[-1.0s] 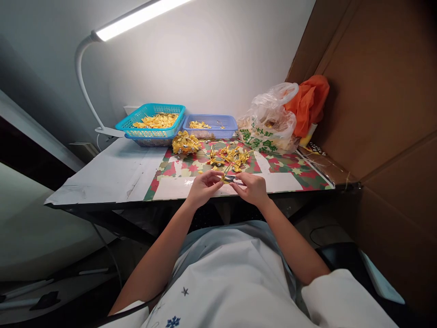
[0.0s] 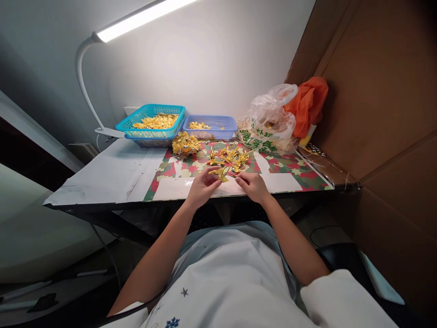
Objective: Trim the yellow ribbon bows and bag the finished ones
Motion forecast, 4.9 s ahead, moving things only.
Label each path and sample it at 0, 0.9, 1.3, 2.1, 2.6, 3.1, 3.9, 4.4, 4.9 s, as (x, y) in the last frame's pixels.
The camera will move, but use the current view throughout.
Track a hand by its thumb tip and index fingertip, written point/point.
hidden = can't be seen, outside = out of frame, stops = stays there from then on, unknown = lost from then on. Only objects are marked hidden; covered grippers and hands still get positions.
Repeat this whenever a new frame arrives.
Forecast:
small dark thread snips: (233, 177) (231, 180) (231, 179) (236, 174) (242, 171) (235, 176) (238, 171) (231, 184) (225, 180)
yellow ribbon bow: (221, 174) (225, 179) (224, 179) (181, 171) (179, 172) stops
left hand: (226, 181)/(221, 169) (227, 185)/(225, 177) (227, 184)/(225, 176) (176, 172)/(175, 168) (205, 177)/(202, 179) (209, 183)/(210, 182) (212, 184)/(210, 183) (215, 179)/(207, 180) (221, 180)/(211, 180)
right hand: (235, 178)/(238, 185) (231, 180)/(235, 185) (231, 179)/(236, 185) (235, 175)/(240, 183) (238, 171)/(242, 181) (216, 191)/(230, 184) (218, 178)/(227, 182) (228, 188)/(236, 194) (223, 183)/(228, 190)

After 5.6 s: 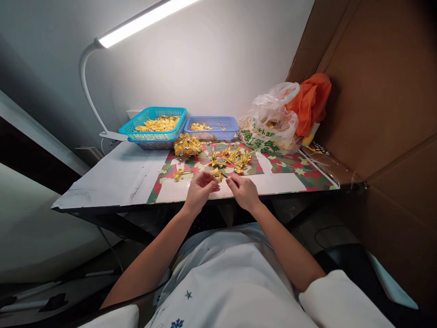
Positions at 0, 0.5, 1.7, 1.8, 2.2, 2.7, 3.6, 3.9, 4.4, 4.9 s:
small dark thread snips: (228, 179) (228, 183) (228, 181) (228, 181) (228, 182) (227, 181) (227, 182) (232, 177) (234, 172) (228, 178)
yellow ribbon bow: (218, 176) (220, 176) (219, 177) (220, 176) (220, 176) (219, 177) (219, 179) (196, 167) (177, 173) (177, 173)
yellow ribbon bow: hidden hidden hidden hidden hidden hidden hidden (213, 173) (213, 173) (222, 178)
left hand: (223, 180)/(213, 180) (221, 180)/(216, 176) (222, 182)/(218, 174) (222, 183)/(218, 175) (222, 183)/(218, 177) (222, 184)/(218, 177) (223, 184)/(217, 178) (198, 169)/(194, 167) (205, 174)/(207, 171) (225, 181)/(223, 184)
right hand: (226, 179)/(232, 190) (226, 187)/(231, 189) (228, 184)/(234, 189) (227, 185)/(234, 190) (227, 186)/(234, 191) (227, 185)/(233, 189) (227, 185)/(235, 191) (231, 179)/(238, 186) (234, 175)/(242, 184) (228, 182)/(235, 188)

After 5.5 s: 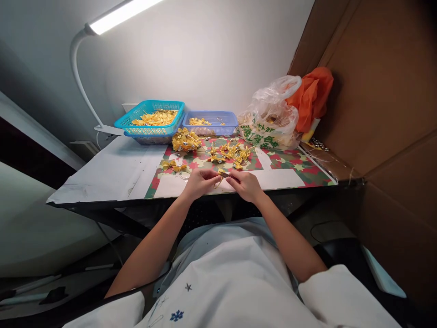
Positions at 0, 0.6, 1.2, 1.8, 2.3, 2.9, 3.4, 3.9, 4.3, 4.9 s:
small dark thread snips: (226, 175) (240, 167) (247, 166) (246, 168) (262, 155) (251, 155) (246, 161) (246, 151) (246, 145) (257, 135)
yellow ribbon bow: (221, 172) (210, 165) (186, 169) stops
yellow ribbon bow: hidden hidden (238, 164) (238, 164) (238, 164) (237, 166) (232, 171) (229, 169) (188, 166) hidden
left hand: (224, 178)/(221, 180) (209, 168)/(208, 169) (210, 242)/(215, 240) (233, 205)/(235, 203) (239, 214)/(245, 211) (228, 174)/(226, 171) (234, 174)/(232, 171) (227, 171)/(226, 170) (184, 157)/(184, 158) (158, 150)/(159, 150)
right hand: (226, 178)/(233, 185) (237, 166)/(240, 176) (247, 161)/(246, 174) (246, 162)/(246, 174) (255, 155)/(259, 166) (241, 161)/(249, 163) (237, 166)/(245, 167) unknown

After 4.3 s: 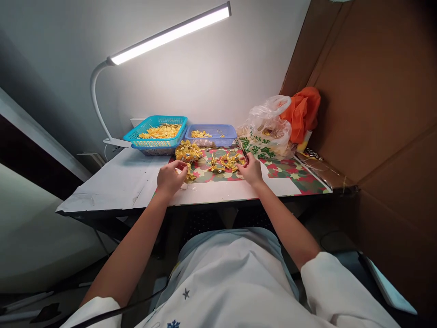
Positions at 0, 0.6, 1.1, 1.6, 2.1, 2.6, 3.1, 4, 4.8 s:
small dark thread snips: (244, 155) (254, 146) (235, 159) (235, 164) (235, 164) (234, 165) (234, 164) (198, 175) (205, 169)
bunch of yellow ribbon bows: hidden hidden hidden hidden (169, 176) (158, 181) (162, 175) (184, 182) (195, 178)
left hand: (186, 167)/(187, 168) (163, 161)/(164, 161) (172, 166)/(166, 170) (163, 152)/(162, 159) (173, 182)/(171, 183) (159, 177)/(155, 183) (167, 170)/(163, 168) (175, 187)/(176, 187) (197, 171)/(196, 165)
right hand: (238, 165)/(242, 162) (242, 151)/(251, 154) (224, 163)/(235, 168) (226, 165)/(237, 170) (226, 165)/(237, 170) (226, 165)/(237, 171) (226, 165)/(237, 171) (189, 186)/(194, 182) (194, 178)/(200, 178)

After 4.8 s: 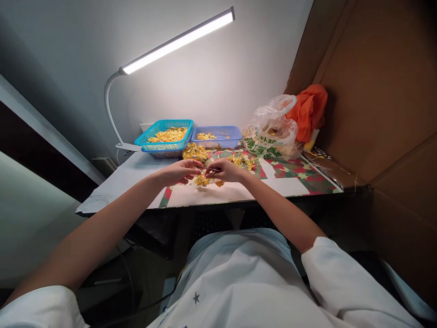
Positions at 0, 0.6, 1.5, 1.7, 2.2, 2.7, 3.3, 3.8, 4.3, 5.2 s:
small dark thread snips: (212, 170) (226, 162) (223, 166) (234, 159) (235, 176) (234, 178) (234, 179) (234, 179) (234, 178) (242, 169)
bunch of yellow ribbon bows: (202, 179) (211, 182) (224, 181) (222, 174) (223, 176) stops
left hand: (204, 172)/(203, 167) (211, 173)/(211, 166) (229, 182)/(225, 177) (228, 179)/(220, 176) (229, 182)/(227, 175) (232, 184)/(231, 176) (233, 184)/(231, 176) (233, 184)/(230, 176) (233, 183)/(230, 175) (228, 181)/(227, 174)
right hand: (202, 179)/(208, 179) (215, 171)/(217, 167) (214, 170)/(217, 167) (223, 169)/(226, 163) (235, 181)/(236, 180) (233, 183)/(235, 179) (233, 183)/(236, 181) (233, 183)/(235, 180) (235, 181)/(237, 181) (233, 174)/(236, 171)

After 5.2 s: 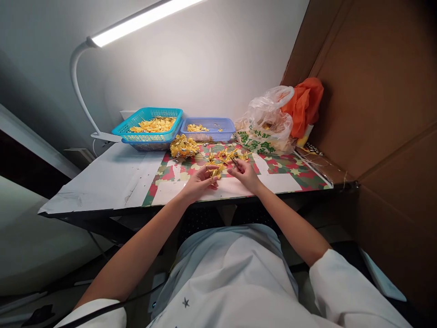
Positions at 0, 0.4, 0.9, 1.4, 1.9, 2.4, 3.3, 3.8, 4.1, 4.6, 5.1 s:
small dark thread snips: (235, 164) (235, 159) (236, 166) (238, 160) (215, 155) (220, 160) (221, 159) (233, 170) (225, 175) stops
bunch of yellow ribbon bows: (216, 172) (216, 170) (215, 170) (193, 172) (158, 183) (186, 171) (207, 169) (210, 169) (213, 173) (214, 174) hidden
left hand: (220, 178)/(219, 169) (216, 171)/(215, 166) (212, 168)/(206, 162) (191, 162)/(188, 159) (155, 179)/(157, 172) (178, 160)/(179, 161) (219, 173)/(212, 166) (219, 177)/(214, 167) (220, 182)/(215, 168) (220, 185)/(217, 168) unknown
right hand: (226, 169)/(228, 167) (223, 166)/(233, 168) (222, 169)/(230, 172) (226, 166)/(237, 168) (209, 159)/(214, 160) (214, 162)/(218, 165) (214, 162)/(216, 165) (228, 174)/(229, 173) (222, 180)/(221, 179) (223, 181)/(226, 184) (222, 179)/(231, 185)

